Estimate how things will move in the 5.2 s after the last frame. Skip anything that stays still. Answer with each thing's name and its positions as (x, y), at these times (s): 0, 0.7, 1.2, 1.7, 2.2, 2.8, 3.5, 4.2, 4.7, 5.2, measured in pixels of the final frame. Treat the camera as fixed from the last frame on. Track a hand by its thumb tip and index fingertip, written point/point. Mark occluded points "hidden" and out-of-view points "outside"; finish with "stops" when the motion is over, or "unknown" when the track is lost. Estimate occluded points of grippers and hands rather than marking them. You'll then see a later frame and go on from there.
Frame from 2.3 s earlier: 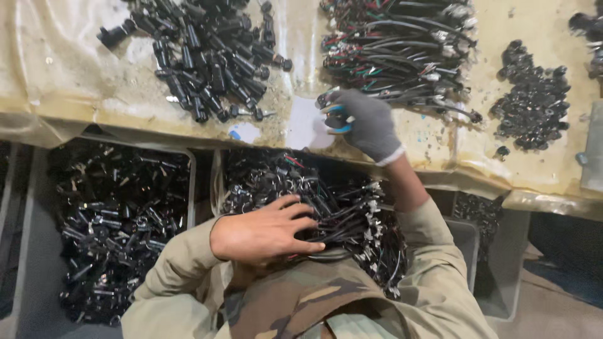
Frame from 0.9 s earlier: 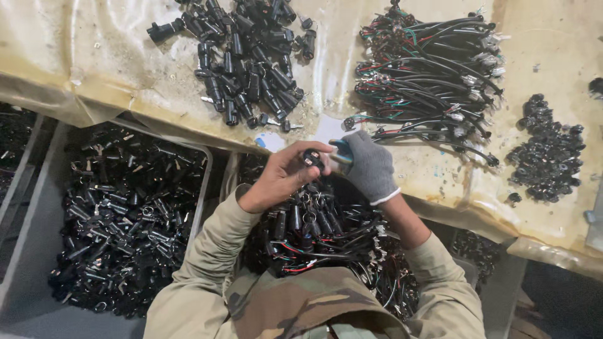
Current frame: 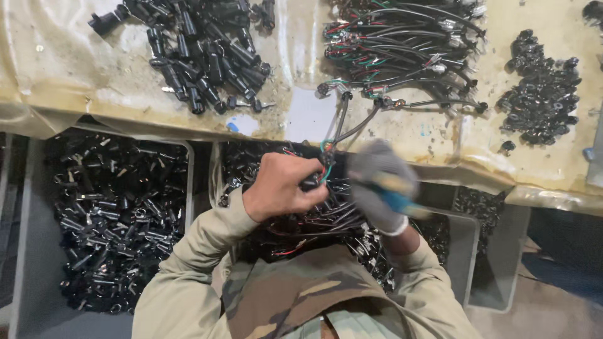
blue and yellow handled pliers: (388, 193) (445, 223) (438, 214) (378, 210) (363, 209) (594, 220) (321, 137) (330, 138) (332, 183) (414, 232)
black ignition lock barrel: (312, 179) (329, 216) (324, 202) (312, 203) (303, 193) (290, 235) hidden hidden hidden hidden
black ignition lock barrel: hidden hidden hidden hidden hidden hidden (250, 64) (264, 148) (295, 192) (323, 225)
black cable with white connector: (337, 122) (348, 154) (342, 143) (343, 148) (349, 154) (348, 231) hidden hidden hidden hidden
black cable with white connector: (358, 127) (363, 151) (357, 140) (362, 146) (363, 144) (520, 115) (358, 103) (374, 103) (307, 133) (340, 167)
left hand: (325, 190)/(318, 175) (345, 230)/(342, 201) (337, 211)/(331, 189) (329, 206)/(326, 190) (318, 192)/(313, 187) (295, 253)/(315, 243) (257, 92)/(263, 66) (283, 160)/(281, 144) (311, 208)/(308, 193) (333, 239)/(337, 213)
right hand: (353, 184)/(357, 173) (419, 232)/(407, 222) (415, 227)/(403, 224) (333, 204)/(354, 194) (346, 204)/(348, 200) (575, 180)/(548, 168) (322, 139)/(317, 123) (322, 142)/(328, 134) (311, 196)/(313, 184) (386, 241)/(375, 241)

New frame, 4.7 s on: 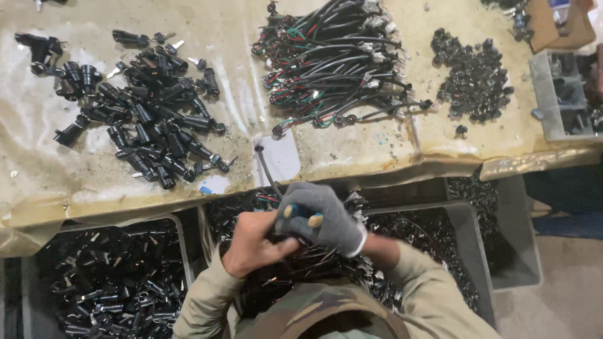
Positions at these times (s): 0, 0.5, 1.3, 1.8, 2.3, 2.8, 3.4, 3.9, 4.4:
blue and yellow handled pliers: (301, 216) (381, 240) (278, 137) (284, 168) (281, 172) (332, 245) (390, 234) (370, 254) (322, 130)
black ignition lock barrel: (276, 232) (308, 257) hidden hidden hidden hidden hidden hidden hidden
black ignition lock barrel: hidden hidden hidden (178, 132) (231, 189) (290, 241) (306, 255) (303, 259) hidden
black cable with white connector: (269, 176) (305, 199) hidden hidden hidden hidden hidden hidden hidden
black cable with white connector: hidden hidden hidden (310, 125) (313, 124) (295, 174) (310, 195) (315, 192) hidden
left hand: (295, 243)/(288, 229) (322, 267)/(317, 241) (286, 296)/(306, 258) (199, 150)/(206, 130) (247, 197)/(237, 176) (313, 260)/(309, 234) (322, 258)/(317, 241) (327, 263)/(318, 247) (266, 185)/(274, 141)
right hand: (286, 233)/(285, 221) (357, 257)/(352, 259) (276, 135)/(275, 124) (277, 180)/(277, 164) (281, 180)/(280, 167) (317, 249)/(310, 235) (366, 245)/(357, 243) (366, 250)/(345, 263) (319, 134)/(325, 119)

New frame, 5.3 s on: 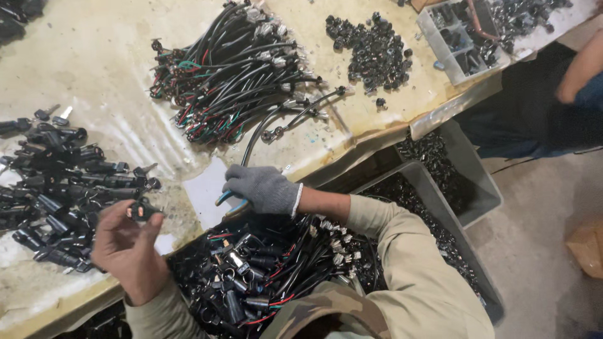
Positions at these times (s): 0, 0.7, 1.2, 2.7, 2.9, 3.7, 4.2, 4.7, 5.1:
blue and yellow handled pliers: (233, 200) (234, 191) (237, 189) (267, 224) (266, 252) (260, 225) (247, 183) (226, 188) (238, 186)
black ignition lock barrel: (141, 211) (211, 252) (212, 253) (219, 241) (213, 242) (213, 245) (233, 255) stops
left hand: (161, 213)/(136, 200) (199, 252)/(216, 247) (203, 254)/(215, 248) (196, 247)/(217, 231) (192, 239)/(217, 223) (202, 248)/(213, 237) (246, 254)/(245, 231) (251, 246)/(246, 238) (259, 250)/(241, 231)
right hand: (235, 201)/(227, 191) (227, 198)/(236, 182) (233, 201)/(229, 183) (241, 248)/(256, 237) (247, 247)/(255, 239) (238, 245)/(246, 236) (236, 191)/(234, 173) (223, 198)/(230, 181) (231, 200)/(232, 183)

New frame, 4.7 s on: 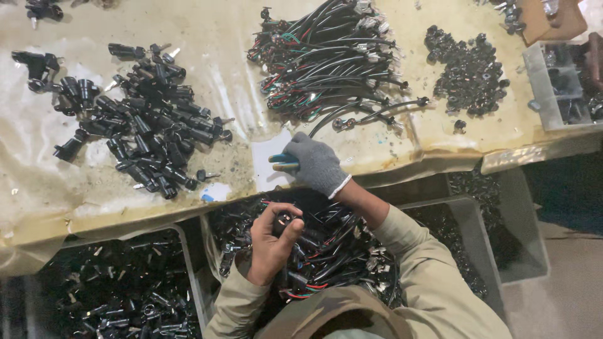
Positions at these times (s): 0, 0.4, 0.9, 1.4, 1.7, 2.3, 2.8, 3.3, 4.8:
blue and yellow handled pliers: (285, 163) (301, 164) (321, 248) (386, 242) (373, 274) (353, 127) (416, 86) (291, 162) (310, 164)
black ignition lock barrel: (282, 221) (283, 223) (291, 242) (298, 259) hidden hidden hidden hidden hidden
black ignition lock barrel: hidden hidden hidden hidden hidden hidden hidden (221, 156) (234, 160)
black cable with white connector: (327, 115) (336, 114) (295, 186) (308, 198) (318, 208) hidden hidden hidden hidden
black cable with white connector: hidden hidden hidden hidden hidden hidden hidden (379, 116) (373, 140)
left hand: (300, 222)/(295, 213) (307, 228)/(295, 205) (294, 261)/(294, 255) (310, 265)/(315, 248) (315, 281)/(320, 263) (282, 316)/(316, 282) (203, 160)/(190, 141) (241, 162)/(226, 145) (228, 170)/(229, 145)
right hand: (280, 171)/(291, 158) (291, 175)/(297, 159) (322, 267)/(313, 249) (348, 277)/(345, 264) (356, 311)/(349, 297) (338, 131)/(353, 115) (394, 81)/(409, 76) (292, 173)/(294, 152) (306, 172)/(311, 155)

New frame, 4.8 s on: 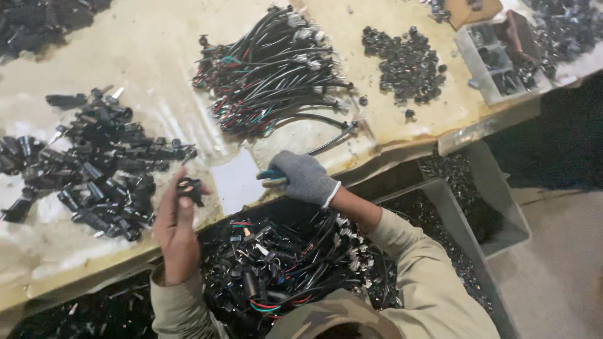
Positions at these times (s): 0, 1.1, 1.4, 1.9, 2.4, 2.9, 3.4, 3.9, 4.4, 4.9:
blue and yellow handled pliers: (274, 178) (323, 241) (283, 231) (359, 229) (320, 169) (288, 111) (292, 150) (296, 123) (269, 68) (288, 80)
black ignition lock barrel: (190, 189) (276, 250) (268, 254) (299, 269) (253, 239) hidden hidden hidden hidden hidden
black cable with white connector: (330, 144) (321, 186) (318, 201) (309, 210) (282, 198) hidden hidden hidden hidden hidden
black cable with white connector: (306, 117) (306, 117) (306, 117) (306, 117) (294, 146) hidden hidden hidden hidden hidden
bunch of black cables: (275, 99) (275, 99) (275, 99) (275, 99) (275, 99) (276, 101) (280, 129) (287, 123) (294, 119) (294, 119)
bunch of black lock barrels: (108, 155) (108, 155) (108, 155) (108, 155) (108, 155) (108, 155) (108, 155) (105, 166) (133, 176) (134, 176)
left hand: (185, 201)/(183, 175) (291, 251)/(286, 240) (289, 264)/(284, 243) (308, 280)/(306, 257) (268, 234)/(262, 218) (275, 310)/(288, 285) (273, 324)/(286, 290) (153, 166)/(130, 142) (196, 150)/(180, 126) (218, 178)/(213, 156)
right hand: (272, 186)/(274, 169) (290, 251)/(294, 232) (265, 255)/(262, 236) (345, 261)/(338, 253) (295, 172)/(308, 163) (294, 104)/(291, 99) (283, 167)/(294, 141) (278, 130)/(289, 112) (245, 87)/(259, 83) (270, 70)/(275, 66)

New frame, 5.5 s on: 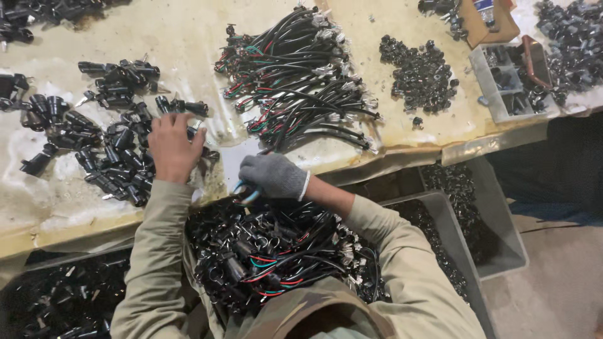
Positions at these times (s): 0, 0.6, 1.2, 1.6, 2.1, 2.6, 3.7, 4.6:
blue and yellow handled pliers: (247, 191) (241, 164) (247, 170) (254, 167) (339, 132) (268, 214) (319, 183) (243, 179)
black ignition lock barrel: (170, 107) (162, 108) (221, 181) (241, 208) (272, 223) (253, 232) (251, 267) hidden
left hand: (207, 129)/(193, 115) (172, 87)/(159, 94) (199, 169)/(229, 173) (235, 211)/(250, 207) (291, 227)/(278, 217) (275, 243)/(264, 227) (260, 315)/(276, 294) (206, 141)/(191, 124)
right hand: (251, 183)/(245, 174) (240, 176)/(238, 163) (254, 177)/(251, 159) (250, 173)/(256, 161) (308, 150)/(316, 143) (247, 229)/(247, 213) (296, 198)/(299, 200) (250, 197)/(253, 170)

